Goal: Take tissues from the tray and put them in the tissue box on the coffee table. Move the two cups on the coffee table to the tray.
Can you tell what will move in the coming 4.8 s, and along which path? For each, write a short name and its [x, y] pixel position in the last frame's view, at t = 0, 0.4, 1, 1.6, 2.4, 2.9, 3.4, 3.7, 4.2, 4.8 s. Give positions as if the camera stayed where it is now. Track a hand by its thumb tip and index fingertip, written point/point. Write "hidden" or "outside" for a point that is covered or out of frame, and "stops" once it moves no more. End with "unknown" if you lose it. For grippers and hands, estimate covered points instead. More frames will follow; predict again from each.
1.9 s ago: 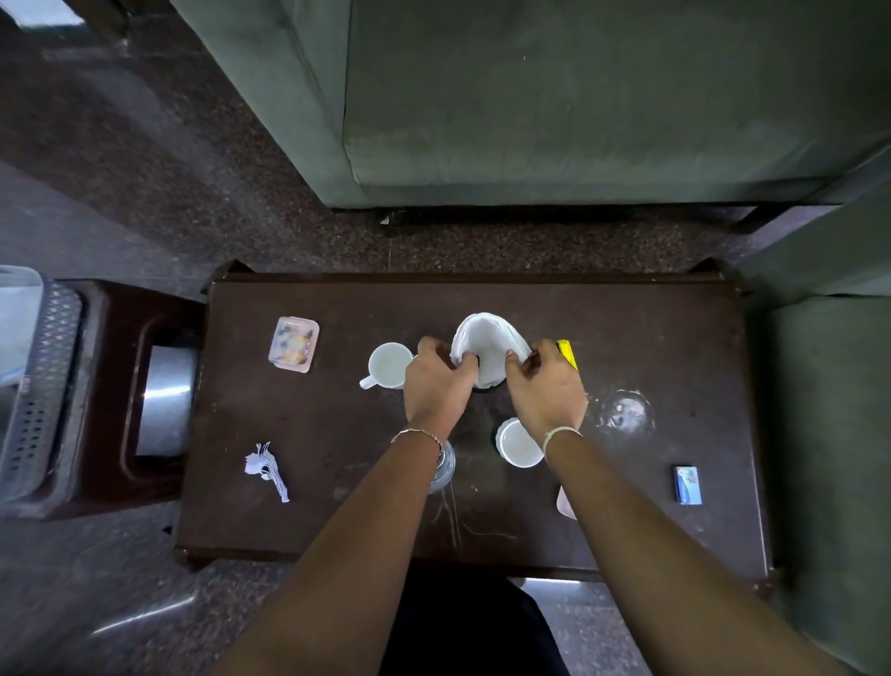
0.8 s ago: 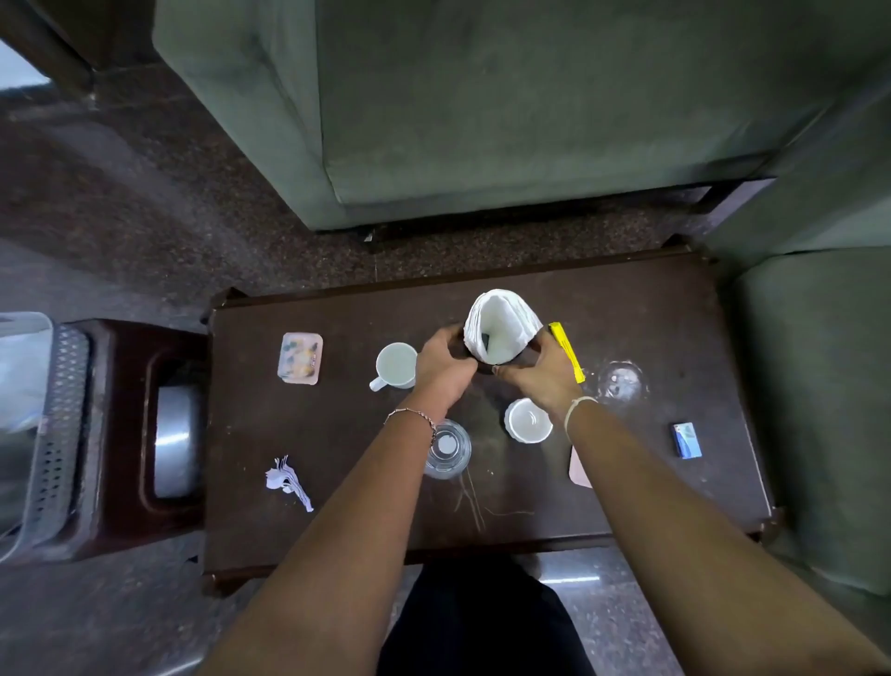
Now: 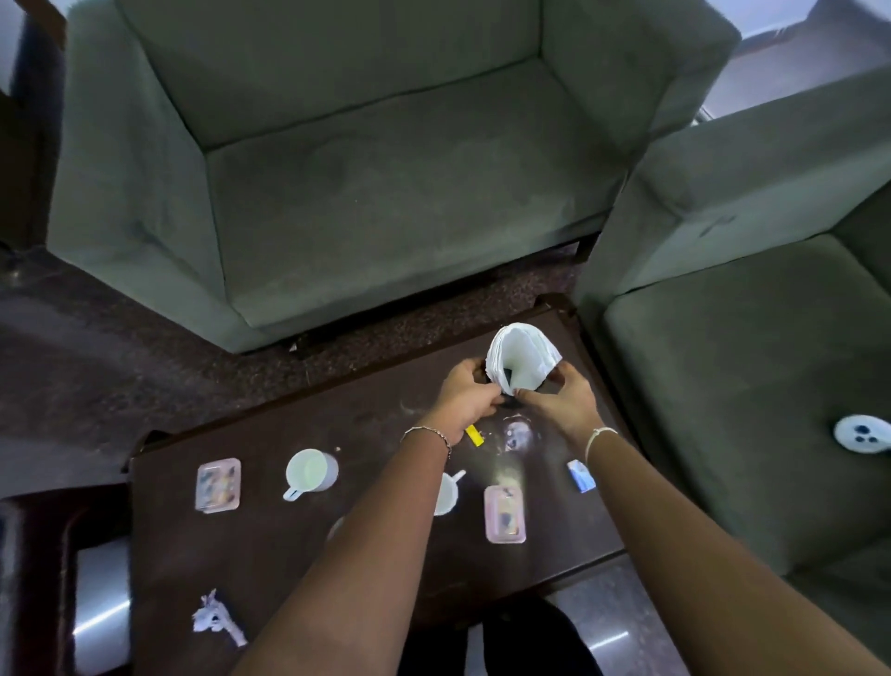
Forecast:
white tissues: [522, 357] [551, 336] stops
black mesh tissue holder: [510, 396] [547, 370] [548, 367] [537, 358] stops
clear drinking glass: [364, 541] [364, 541] [364, 541] [364, 541] [364, 541] [353, 543] [364, 535] [371, 499] stops
left hand: [504, 394]/[498, 363] [552, 364]/[533, 349] [549, 364]/[540, 343] [519, 407]/[494, 377] [318, 599]/[298, 569] [353, 586]/[312, 533] [367, 561]/[343, 515] [371, 528]/[353, 487] [372, 519]/[346, 471] [316, 496]/[282, 458]
right hand: [515, 394]/[537, 367] [547, 363]/[562, 346] [548, 360]/[558, 334] [537, 412]/[561, 373] [365, 599]/[375, 545] [355, 583]/[362, 526] [357, 558]/[361, 518] [365, 522]/[370, 484] [369, 518]/[372, 475] [363, 537]/[389, 470]

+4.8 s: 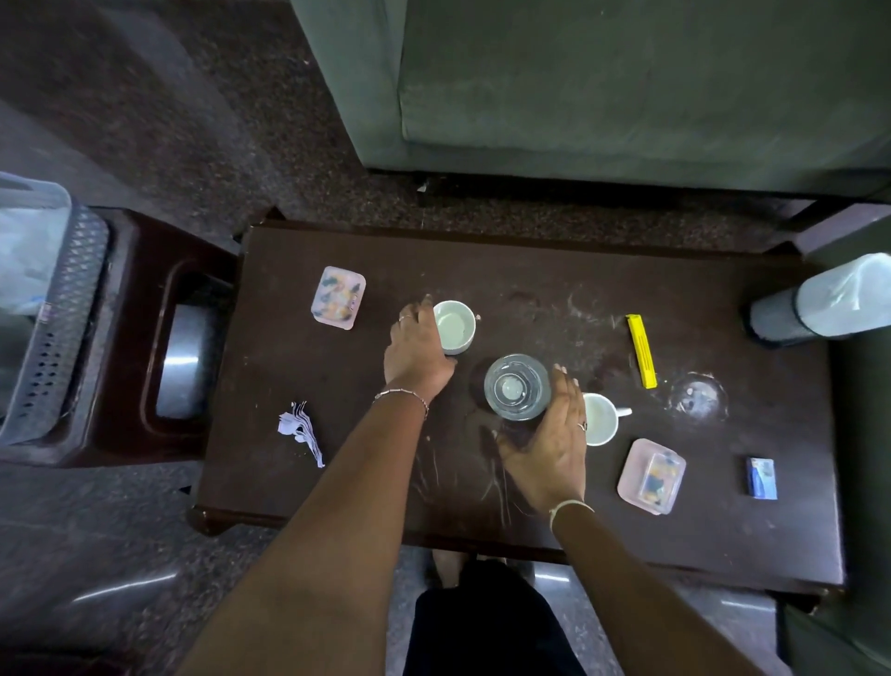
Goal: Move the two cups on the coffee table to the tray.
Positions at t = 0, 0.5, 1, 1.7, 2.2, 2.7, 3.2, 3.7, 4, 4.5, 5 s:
white cup: [452, 326] [442, 333] [434, 427] [445, 471] outside outside outside outside outside outside outside
white cup: [599, 420] [599, 420] [588, 422] [605, 446] [602, 675] outside outside outside outside outside outside
left hand: [451, 359]/[426, 300] [461, 360]/[426, 315] [464, 450]/[416, 414] [475, 501]/[425, 457] outside/[325, 671] outside outside outside outside outside outside
right hand: [496, 429]/[558, 371] [508, 430]/[568, 377] [553, 441]/[623, 397] [570, 459]/[631, 430] outside/[620, 632] outside outside outside outside outside outside

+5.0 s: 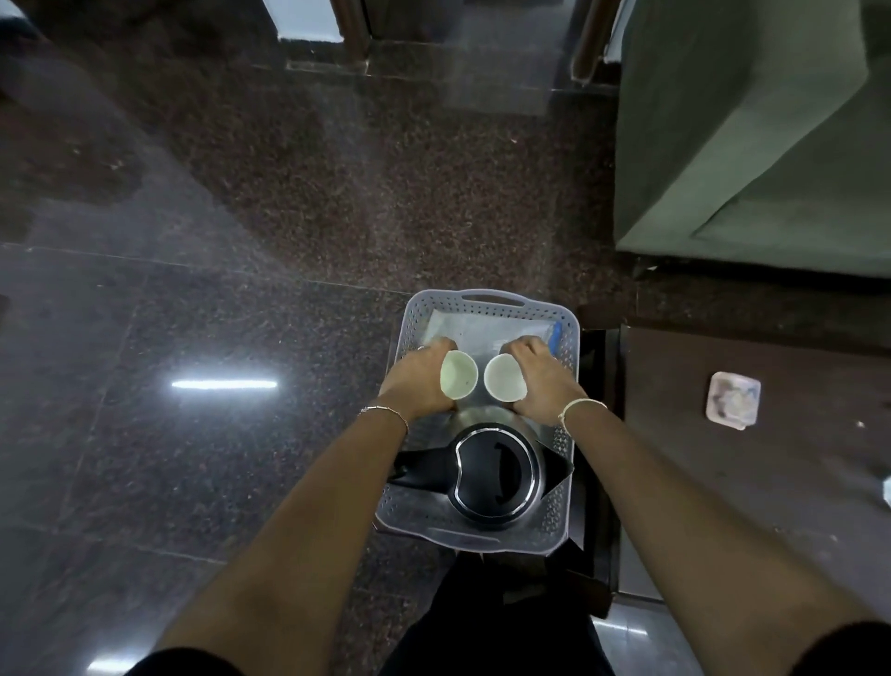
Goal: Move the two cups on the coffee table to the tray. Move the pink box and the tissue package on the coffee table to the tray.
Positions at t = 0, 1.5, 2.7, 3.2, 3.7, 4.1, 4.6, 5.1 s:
small pink box: [732, 400] [732, 400] [744, 399] [752, 437] [706, 497] [678, 511] [688, 519] [768, 512]
crumpled white tissue package: [716, 526] [716, 526] [716, 526] [716, 526] [716, 526] [712, 519] [743, 515] [831, 491]
left hand: [456, 403]/[451, 355] [720, 403]/[715, 371] [725, 411]/[713, 394] [753, 442]/[745, 448] [700, 501]/[693, 496] [672, 514]/[664, 508] [686, 527]/[663, 508] [753, 507]/[738, 506]
right hand: [505, 407]/[503, 355] [780, 460]/[785, 412] [739, 409]/[746, 409] [787, 448]/[759, 455] [769, 550]/[761, 544] [738, 551]/[743, 538] [751, 549]/[750, 548] [844, 523]/[841, 528]

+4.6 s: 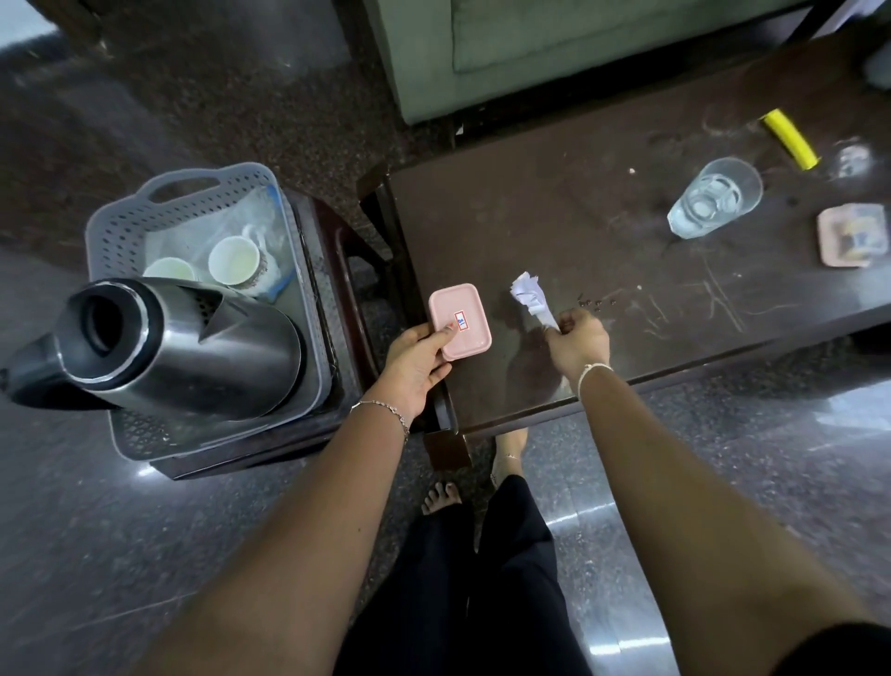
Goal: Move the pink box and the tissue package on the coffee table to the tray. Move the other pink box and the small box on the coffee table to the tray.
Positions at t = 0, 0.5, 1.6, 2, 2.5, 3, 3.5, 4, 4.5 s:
small pink box: [459, 321] [411, 244] [94, 210] [161, 246] [184, 254] [187, 260] [189, 261] [162, 252] [162, 252]
crumpled white tissue package: [533, 300] [482, 197] [163, 149] [166, 196] [172, 209] [177, 220] [193, 236] stops
left hand: [457, 329]/[446, 325] [399, 245]/[394, 254] [4, 197]/[30, 222] [96, 239]/[91, 248] [117, 246]/[116, 256] [112, 271]/[126, 252] [122, 269]/[132, 253] [103, 191]/[126, 183] [385, 165]/[399, 156]
right hand: [547, 327]/[552, 328] [510, 226]/[506, 231] [199, 157]/[205, 156] [203, 198]/[194, 189] [208, 210]/[198, 202] [214, 217]/[214, 209] [240, 214]/[234, 213] [234, 176]/[232, 173] [479, 180]/[465, 169]

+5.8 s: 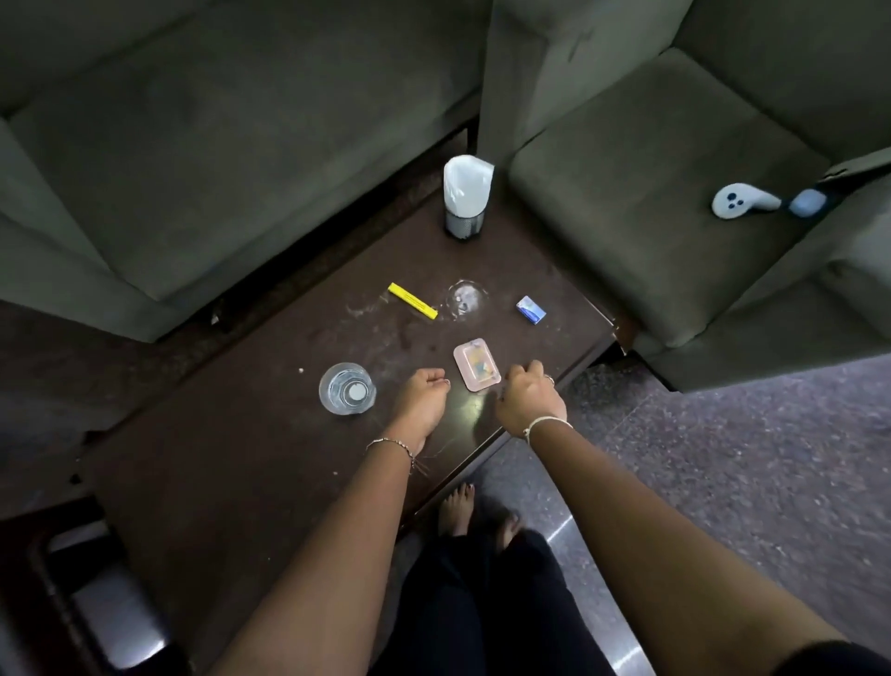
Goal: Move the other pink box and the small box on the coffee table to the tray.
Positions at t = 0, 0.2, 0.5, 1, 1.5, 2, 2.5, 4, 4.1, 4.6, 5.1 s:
small pink box: [476, 364] [476, 364] [472, 358] [488, 340] [476, 332] [470, 330] [467, 318] outside outside outside outside
small blue and white box: [530, 309] [530, 309] [530, 309] [530, 309] [530, 309] [527, 307] [530, 298] outside outside outside outside
left hand: [446, 383]/[447, 375] [452, 375]/[446, 367] [461, 373]/[449, 369] [460, 354]/[457, 357] [475, 336]/[471, 336] [468, 331]/[465, 329] [463, 319]/[460, 319] outside outside outside outside
right hand: [506, 395]/[514, 384] [491, 386]/[498, 363] [466, 377]/[491, 349] [495, 336]/[492, 344] [516, 330]/[513, 333] [525, 321]/[539, 305] [531, 304]/[539, 295] outside outside outside outside

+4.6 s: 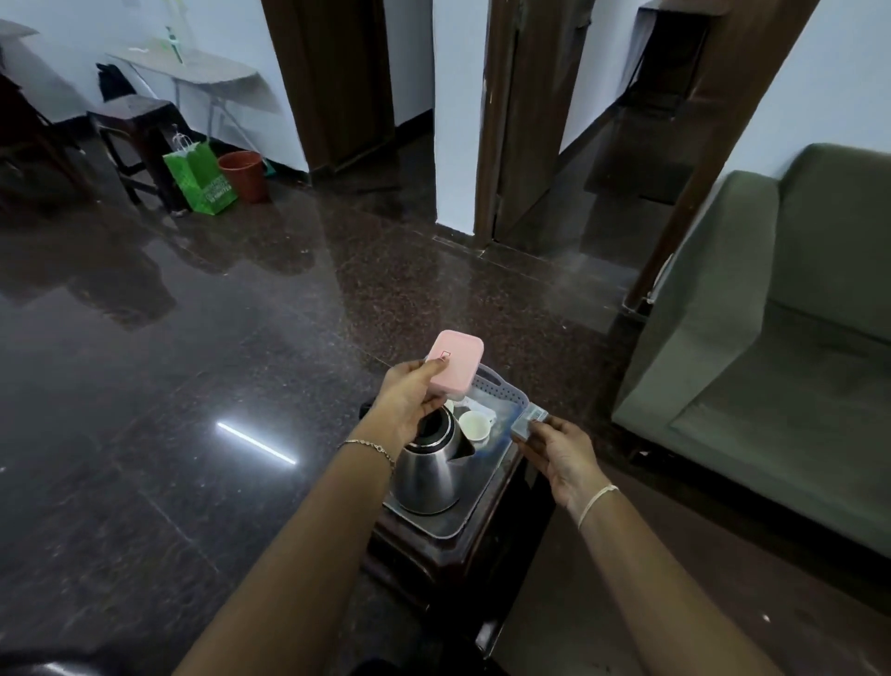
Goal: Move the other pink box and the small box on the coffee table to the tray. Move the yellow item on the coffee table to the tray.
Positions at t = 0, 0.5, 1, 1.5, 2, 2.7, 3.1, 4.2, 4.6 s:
small pink box: [454, 362] [459, 348] [474, 374] [477, 383] [478, 385] [481, 382] [481, 382] hidden hidden
small blue and white box: [529, 421] [514, 402] [506, 413] [505, 413] [500, 420] [496, 411] hidden hidden hidden
left hand: [448, 360]/[442, 362] [449, 354]/[449, 345] [467, 369]/[474, 367] [464, 369]/[474, 370] [464, 387]/[475, 383] [484, 381]/[497, 376] [546, 412]/[560, 406] outside outside
right hand: [528, 423]/[525, 416] [515, 404]/[523, 402] [511, 413]/[516, 412] [507, 415]/[513, 416] [508, 426]/[509, 426] [518, 413]/[518, 408] [589, 459]/[596, 439] outside outside

